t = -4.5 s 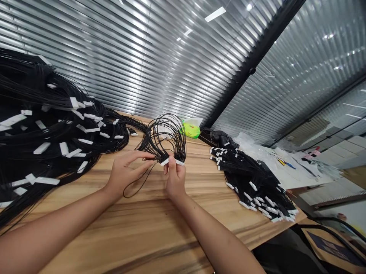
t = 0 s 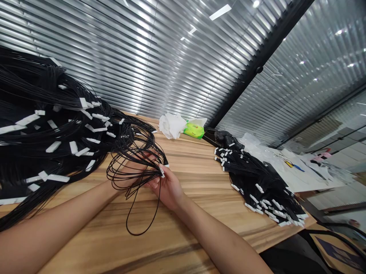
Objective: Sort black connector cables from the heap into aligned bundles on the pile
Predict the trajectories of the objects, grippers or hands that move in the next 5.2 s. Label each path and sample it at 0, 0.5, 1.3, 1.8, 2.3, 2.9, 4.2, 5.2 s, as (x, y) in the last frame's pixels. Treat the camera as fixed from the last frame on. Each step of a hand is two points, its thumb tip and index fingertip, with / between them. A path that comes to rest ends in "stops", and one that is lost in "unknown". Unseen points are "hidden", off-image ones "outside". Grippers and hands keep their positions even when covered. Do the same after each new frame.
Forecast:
black cable bundle with white connectors: (140, 166) (140, 165) (171, 146) (172, 145) (169, 147) stops
right hand: (159, 162)/(159, 174) (159, 163)/(154, 171) (179, 154)/(173, 167) (178, 156)/(173, 172) (172, 158)/(167, 172) (170, 159)/(166, 172) (168, 159)/(162, 167) (167, 160)/(160, 162)

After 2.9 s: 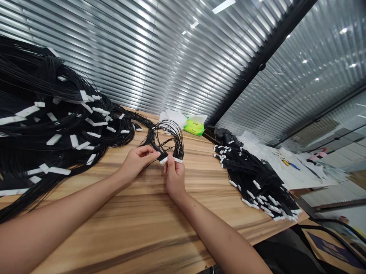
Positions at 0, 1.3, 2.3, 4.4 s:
black cable bundle with white connectors: (169, 143) (168, 141) (167, 141) (146, 162)
right hand: (170, 154)/(165, 167) (168, 155)/(162, 163) (167, 155)/(160, 158) (165, 156)/(166, 168)

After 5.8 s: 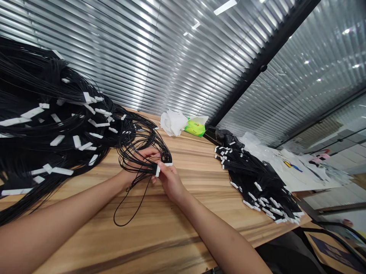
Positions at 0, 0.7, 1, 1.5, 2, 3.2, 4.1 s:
black cable bundle with white connectors: (145, 155) (172, 141) (171, 142) (172, 141) (168, 140) (170, 139) (174, 139)
left hand: (166, 157)/(160, 159) (141, 144)/(143, 142) (159, 153)/(161, 154) (161, 154)/(161, 154) (161, 154)/(160, 154) (158, 153)/(158, 155) (155, 147)/(154, 157)
right hand: (159, 162)/(152, 168) (176, 152)/(172, 169) (175, 152)/(170, 167) (171, 154)/(164, 159) (167, 156)/(162, 154) (167, 155)/(162, 156) (178, 147)/(174, 153)

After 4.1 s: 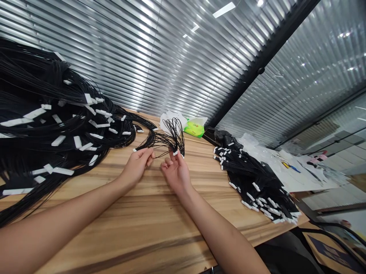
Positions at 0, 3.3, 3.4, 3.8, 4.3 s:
black cable bundle with white connectors: (173, 140) (151, 156) (161, 148) (170, 142) (173, 142)
right hand: (178, 147)/(174, 153) (165, 156)/(158, 159) (172, 154)/(164, 160) (179, 152)/(172, 161) (180, 151)/(175, 164)

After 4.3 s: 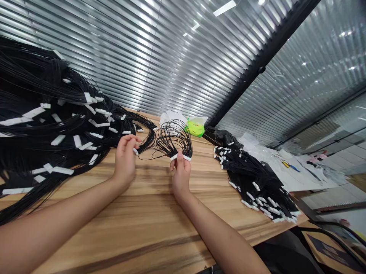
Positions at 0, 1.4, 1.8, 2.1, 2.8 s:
black cable bundle with white connectors: (173, 142) (177, 138) (170, 141) (166, 140) (156, 145)
left hand: (136, 140)/(139, 140) (153, 154)/(152, 159) (154, 153)/(155, 154) (146, 148)/(146, 148) (140, 148)/(146, 138)
right hand: (180, 151)/(175, 163) (182, 150)/(176, 161) (177, 148)/(175, 156) (174, 149)/(173, 153) (170, 150)/(169, 160)

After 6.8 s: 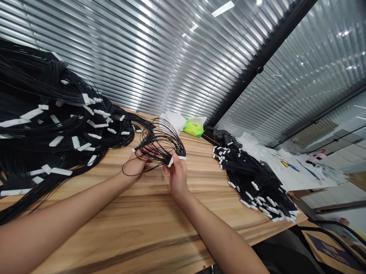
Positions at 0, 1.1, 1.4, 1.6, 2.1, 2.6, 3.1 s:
left hand: (157, 150)/(158, 149) (161, 155)/(160, 156) (159, 155)/(161, 152) (159, 154)/(161, 152) (161, 156)/(160, 156) (160, 157)/(161, 156) (161, 158)/(162, 159)
right hand: (174, 153)/(168, 157) (173, 153)/(167, 168) (171, 152)/(168, 167) (170, 152)/(167, 166) (172, 152)/(168, 167) (171, 152)/(167, 164) (169, 152)/(165, 163)

